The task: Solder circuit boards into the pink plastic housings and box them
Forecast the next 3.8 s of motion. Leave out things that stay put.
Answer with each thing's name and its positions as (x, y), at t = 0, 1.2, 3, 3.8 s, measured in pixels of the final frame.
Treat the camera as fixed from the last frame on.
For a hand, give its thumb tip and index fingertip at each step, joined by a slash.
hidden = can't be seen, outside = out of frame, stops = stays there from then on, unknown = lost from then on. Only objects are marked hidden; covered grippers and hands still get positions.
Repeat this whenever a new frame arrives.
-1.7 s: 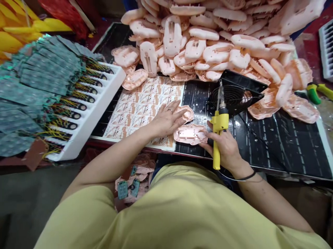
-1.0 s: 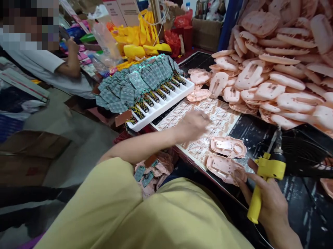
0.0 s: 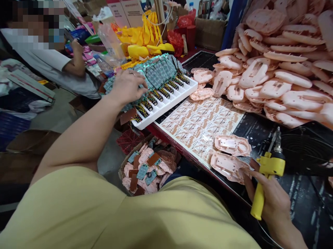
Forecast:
yellow soldering gun: (268, 173) (265, 169) hidden (306, 236)
pink plastic housing: (230, 168) (219, 162) stops
green circuit board with wires: (130, 86) (225, 158) hidden hidden
left hand: (154, 92)/(150, 91) (256, 145)/(238, 140) (233, 158)/(229, 159) (234, 158)/(230, 160)
right hand: (245, 175)/(248, 170) (233, 167)/(248, 166) unknown

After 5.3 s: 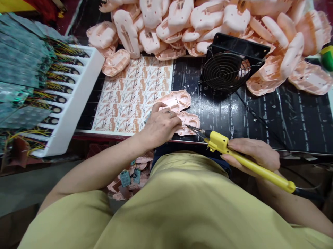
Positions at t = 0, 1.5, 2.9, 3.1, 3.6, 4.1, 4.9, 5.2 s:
yellow soldering gun: (232, 150) (195, 103) (255, 134) (234, 135) (227, 134) (222, 135) (232, 134) (232, 131)
left hand: (181, 124)/(177, 127) (39, 144)/(55, 138) (181, 109)/(179, 110) (182, 109)/(181, 110) (182, 107)/(182, 109) (183, 109)/(181, 110) (182, 109)/(181, 109) (180, 104)/(182, 106)
right hand: (221, 154)/(228, 149) (197, 112)/(186, 108) (243, 136)/(257, 114) (225, 138)/(234, 127) (218, 139)/(223, 133) (212, 140)/(217, 138) (222, 137)/(231, 129) (224, 133)/(237, 120)

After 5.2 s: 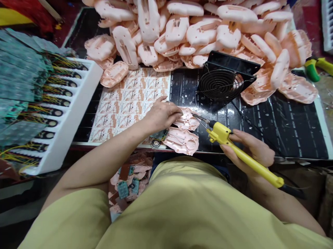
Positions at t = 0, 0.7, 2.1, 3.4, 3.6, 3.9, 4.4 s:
yellow soldering gun: (230, 142) (225, 143) (233, 145) (200, 135) (197, 137) (201, 133) (201, 134)
pink plastic housing: (181, 140) (181, 140) (181, 140) (155, 153) (128, 167) (97, 202) hidden
pink plastic housing: (185, 118) (185, 118) (185, 118) (166, 124) (146, 140) (109, 183) hidden
green circuit board with wires: (159, 135) (159, 135) (159, 135) (145, 138) (112, 155) (73, 202) hidden
left hand: (179, 115)/(180, 116) (181, 116)/(180, 118) (180, 115)/(180, 117) (146, 150)/(154, 130) (119, 168)/(127, 144) (80, 208)/(95, 181) (127, 167)/(123, 164)
right hand: (222, 144)/(234, 133) (216, 147)/(222, 140) (222, 146)/(232, 137) (185, 152)/(187, 137) (185, 151)/(187, 136) (189, 148)/(190, 135) (188, 146)/(189, 136)

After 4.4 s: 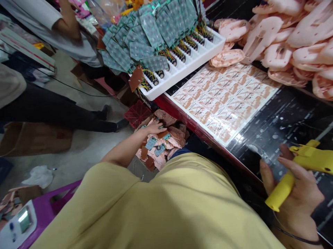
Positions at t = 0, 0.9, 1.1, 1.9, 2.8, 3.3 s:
yellow soldering gun: (301, 165) (301, 168) (301, 167) (320, 167) (328, 171) (287, 155)
pink plastic housing: (227, 58) (227, 58) (227, 58) (227, 58) (264, 150) (249, 143)
pink plastic housing: hidden hidden hidden (237, 107) (249, 100) (242, 119)
pink plastic housing: hidden hidden hidden (251, 57) (230, 53) (230, 53)
left hand: (168, 129)/(164, 125) (259, 16)/(246, 4) (244, 48)/(240, 19) (251, 67)/(247, 59) (237, 113)/(244, 105) (235, 128)/(243, 122)
right hand: (259, 161)/(276, 155) (276, 163)/(274, 155) (276, 162)/(274, 156) (269, 162)/(293, 158) (275, 168)/(299, 162) (275, 165)/(270, 155)

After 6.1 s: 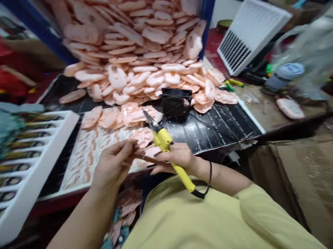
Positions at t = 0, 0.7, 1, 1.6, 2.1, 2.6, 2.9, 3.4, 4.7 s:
yellow soldering gun: (168, 149) (175, 140) (171, 144) (171, 142) (202, 153) (191, 163) (198, 159) (193, 155) (194, 147)
pink plastic housing: (150, 154) (150, 154) (155, 155) (158, 153) (162, 153) stops
green circuit board with wires: (147, 158) (107, 183) (119, 175) (140, 175) (141, 177) stops
left hand: (137, 143)/(136, 141) (136, 153)/(136, 155) (143, 149)/(141, 151) (147, 153)/(148, 154) (153, 154)/(153, 155) (154, 155)/(154, 157) (153, 155)/(154, 157) stops
right hand: (154, 169)/(158, 158) (166, 153)/(163, 152) (168, 164)/(163, 153) (166, 162)/(162, 150) (200, 160)/(196, 140) (187, 167)/(188, 165) (192, 163)/(192, 162) (189, 160)/(188, 153) (192, 151)/(191, 143)

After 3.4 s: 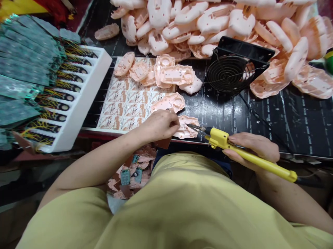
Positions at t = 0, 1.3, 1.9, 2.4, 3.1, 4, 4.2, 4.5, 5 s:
yellow soldering gun: (232, 147) (236, 137) (211, 121) (210, 123) (215, 122) (212, 119) (199, 113) (199, 106) (187, 106)
green circuit board with wires: hidden hidden hidden hidden outside (118, 127) (159, 133) (163, 140) (160, 142)
left hand: (177, 125)/(177, 128) (176, 126)/(176, 130) (170, 114)/(169, 107) (172, 103)/(173, 98) (37, 130)/(23, 126) (102, 115)/(115, 113) (156, 120)/(161, 119) (168, 125)/(171, 125) (175, 129)/(178, 131)
right hand: (222, 149)/(228, 143) (228, 140)/(236, 132) (197, 139)/(198, 129) (196, 139)/(199, 129) (203, 137)/(203, 127) (193, 136)/(196, 127) (176, 140)/(179, 126) (177, 125)/(180, 117) (172, 129)/(164, 125)

